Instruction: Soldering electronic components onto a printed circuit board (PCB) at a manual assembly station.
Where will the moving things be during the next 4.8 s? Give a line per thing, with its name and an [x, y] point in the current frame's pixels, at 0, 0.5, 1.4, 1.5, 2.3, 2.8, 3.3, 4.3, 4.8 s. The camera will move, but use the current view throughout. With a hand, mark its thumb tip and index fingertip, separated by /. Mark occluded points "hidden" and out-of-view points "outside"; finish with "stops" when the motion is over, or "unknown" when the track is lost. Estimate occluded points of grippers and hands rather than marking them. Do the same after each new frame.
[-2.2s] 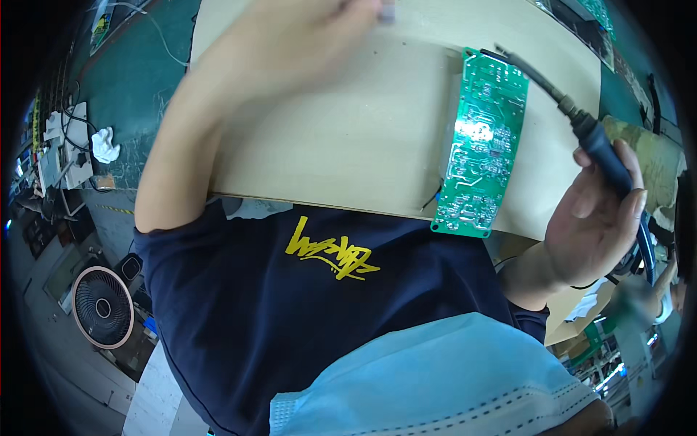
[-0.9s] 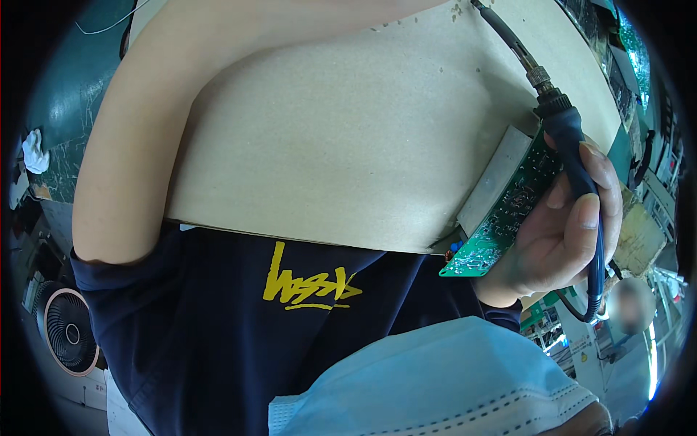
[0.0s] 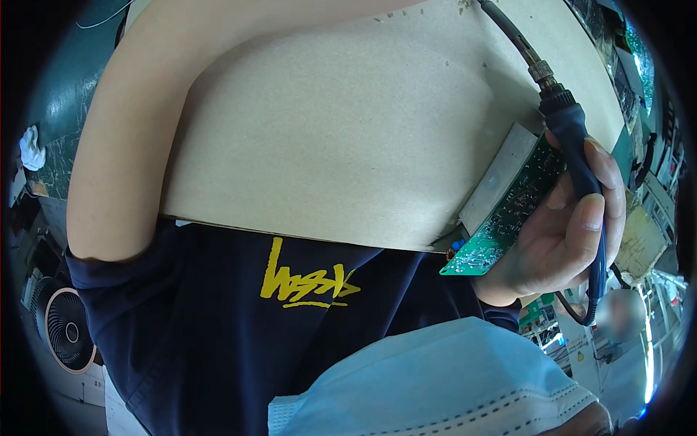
blue-handled soldering iron: [564, 118] [566, 120] [553, 261] [544, 269] [523, 281] stops
green circuit board: [509, 206] [508, 205] [508, 201] [506, 206] [497, 213] [495, 222] [496, 224] [497, 227] [500, 231]
thin solder wire: [110, 17] [110, 18] [518, 122] [521, 136] [531, 211] [526, 221] stops
left hand: outside outside [514, 136]/[517, 135] [527, 160]/[529, 160] [514, 194]/[512, 192] [513, 203]/[511, 203] [512, 207]/[511, 207] [508, 209]/[508, 207] [513, 211]/[512, 212]
right hand: [600, 213]/[579, 135] [604, 216]/[583, 137] [545, 312]/[558, 282] [539, 318]/[547, 290] [518, 340]/[525, 309] [516, 341]/[520, 311] [517, 340]/[520, 310] [520, 338]/[523, 310] [522, 336]/[523, 308]

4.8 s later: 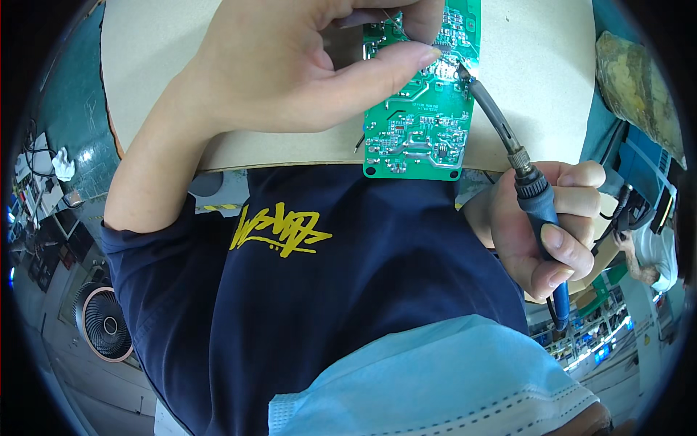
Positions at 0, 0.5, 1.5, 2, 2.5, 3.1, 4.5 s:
blue-handled soldering iron: [534, 193] [532, 191] [528, 211] [515, 205] [532, 218] [571, 75] [606, 89]
thin solder wire: [448, 57] [445, 56] [437, 51] [438, 51] [387, 11] hidden hidden
left hand: [411, 48]/[400, 43] [406, 45]/[392, 40] [393, 42]/[376, 39] [396, 44]/[380, 42] [391, 36]/[380, 32] outside unknown
right hand: [558, 289]/[548, 236] [552, 293]/[543, 238] [533, 320]/[532, 262] [522, 318]/[518, 255] [530, 330]/[532, 272] [511, 174]/[567, 67] [581, 140]/[594, 98]

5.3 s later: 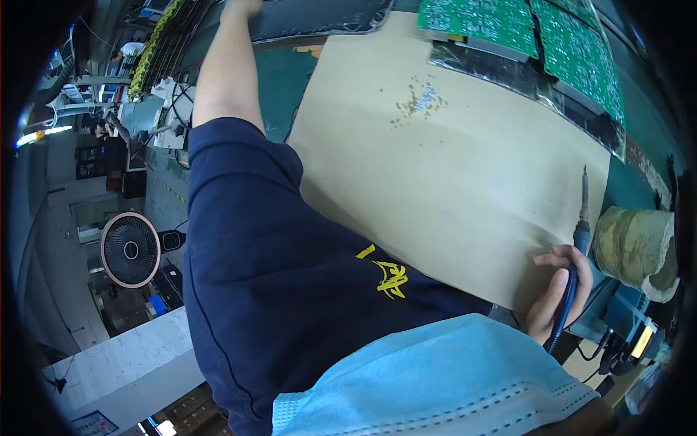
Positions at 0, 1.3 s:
blue-handled soldering iron: [582, 238] [565, 232]
left hand: [255, 3]/[246, 3] [335, 55]/[387, 62]
right hand: [562, 272]/[573, 245] [554, 263]/[557, 238]

